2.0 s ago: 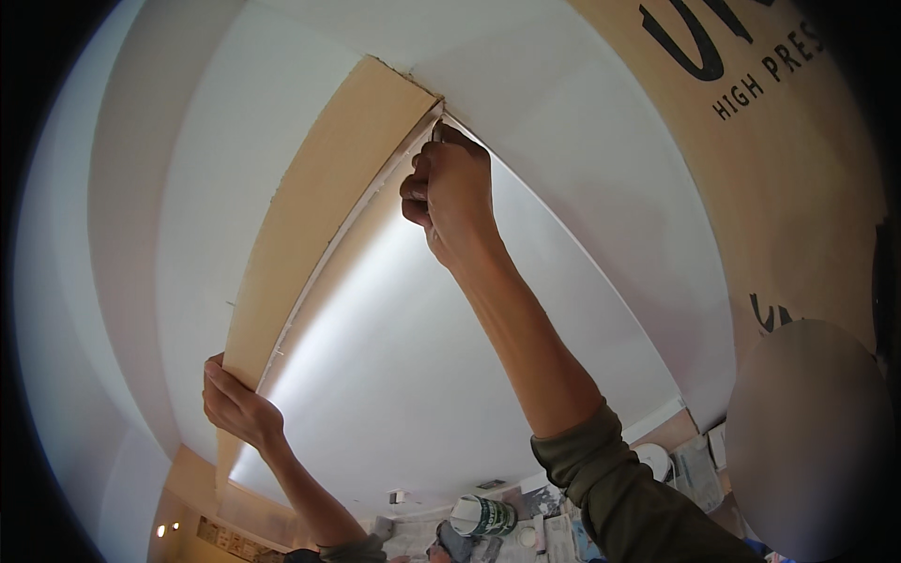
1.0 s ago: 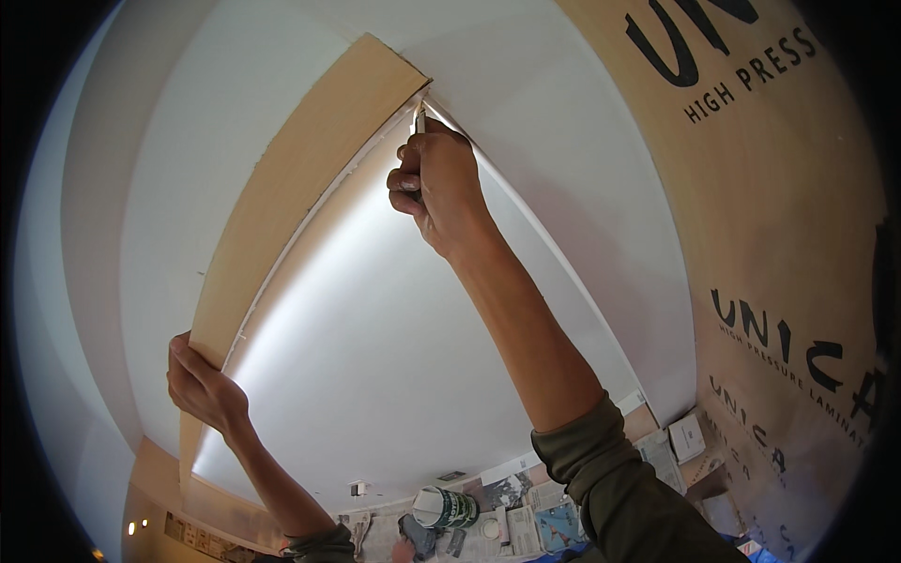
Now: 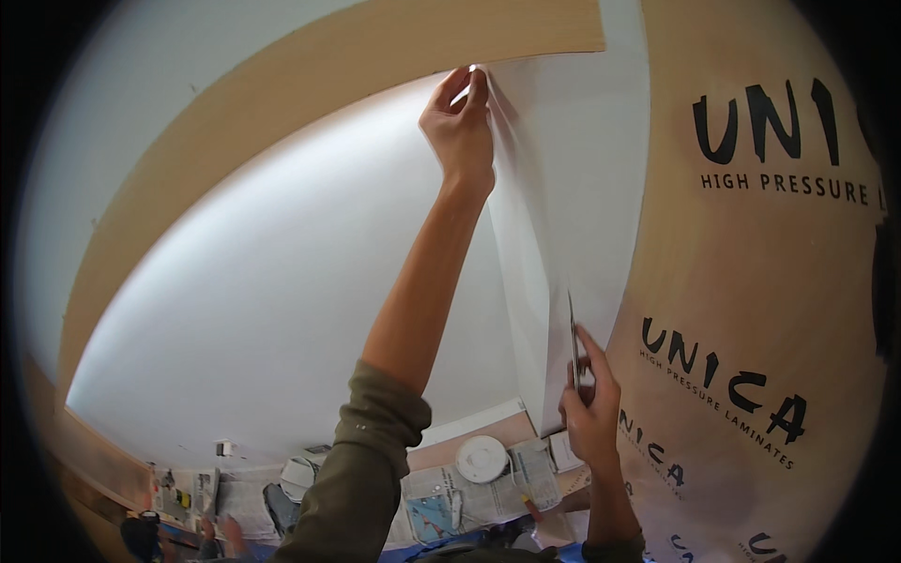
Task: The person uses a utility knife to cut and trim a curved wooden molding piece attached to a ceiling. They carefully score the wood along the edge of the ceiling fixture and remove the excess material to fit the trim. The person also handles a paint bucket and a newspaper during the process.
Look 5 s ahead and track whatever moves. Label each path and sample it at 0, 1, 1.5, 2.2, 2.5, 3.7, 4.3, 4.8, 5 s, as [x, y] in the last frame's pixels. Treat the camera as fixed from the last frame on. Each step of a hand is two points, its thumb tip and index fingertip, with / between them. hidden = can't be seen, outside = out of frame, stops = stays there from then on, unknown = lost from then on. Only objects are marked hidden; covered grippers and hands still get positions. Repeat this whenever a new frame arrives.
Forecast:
slim metal utility knife: [574, 345] [595, 428] [492, 122] [485, 57] [481, 56] [467, 59] [458, 61] [468, 68] [480, 63]
left hand: [479, 73]/[469, 71] [479, 144]/[492, 158] [471, 160]/[481, 142] [483, 61]/[484, 49] [484, 62]/[481, 48] [481, 83]/[456, 44] [462, 78]/[441, 44] [461, 66]/[461, 40] [475, 61]/[471, 40]
right hand: [571, 390]/[581, 330] [590, 448]/[599, 415] [539, 141]/[520, 124] [506, 71]/[480, 61] [506, 69]/[479, 59] [493, 77]/[476, 71] [488, 70]/[461, 58] [504, 81]/[480, 67] [508, 77]/[481, 62]

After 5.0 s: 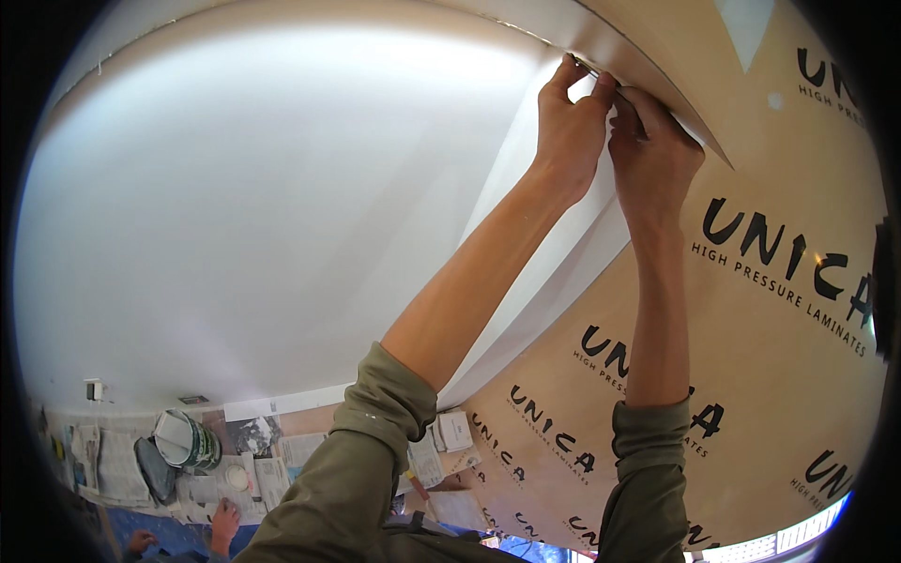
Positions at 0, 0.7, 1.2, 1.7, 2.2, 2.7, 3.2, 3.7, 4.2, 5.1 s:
slim metal utility knife: [610, 83] [597, 75] [591, 70] [600, 73] [598, 72] [591, 70] stops
left hand: [612, 81]/[603, 57] [596, 76]/[591, 47] [588, 88]/[584, 42] [593, 100]/[590, 48] [592, 99]/[586, 46] [595, 70]/[596, 48] [588, 65]/[586, 42] [590, 81]/[594, 45] [587, 91]/[589, 45] [579, 87]/[581, 41]
right hand: [625, 109]/[621, 87] [612, 93]/[604, 73] [607, 90]/[601, 69] [612, 97]/[606, 73] [610, 95]/[605, 74] [607, 83]/[602, 70] [597, 81]/[590, 67] [600, 84]/[593, 65] [605, 90]/[599, 69] [599, 86]/[594, 65]

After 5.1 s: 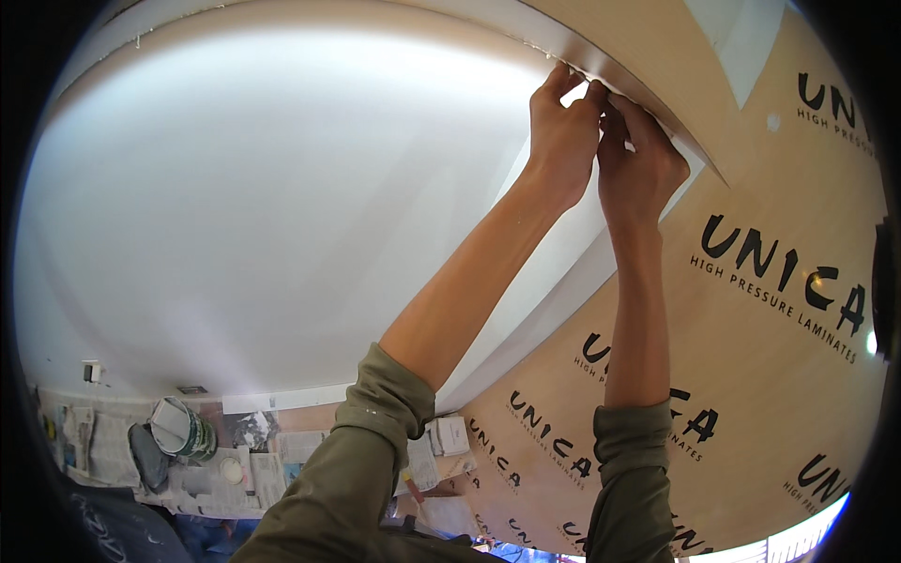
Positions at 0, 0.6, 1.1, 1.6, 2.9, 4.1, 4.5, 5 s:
slim metal utility knife: [604, 91] [603, 90] [608, 95] [603, 89] [598, 88] [582, 74] [586, 79] [589, 79]
left hand: [596, 108]/[600, 65] [601, 116]/[597, 64] [603, 117]/[604, 68] [597, 108]/[601, 68] [593, 112]/[593, 63] [581, 102]/[587, 55] [580, 103]/[580, 51] [584, 102]/[586, 54]
right hand: [614, 108]/[611, 89] [613, 107]/[611, 89] [621, 112]/[618, 94] [610, 107]/[606, 87] [608, 108]/[603, 88] [596, 96]/[591, 76] stops

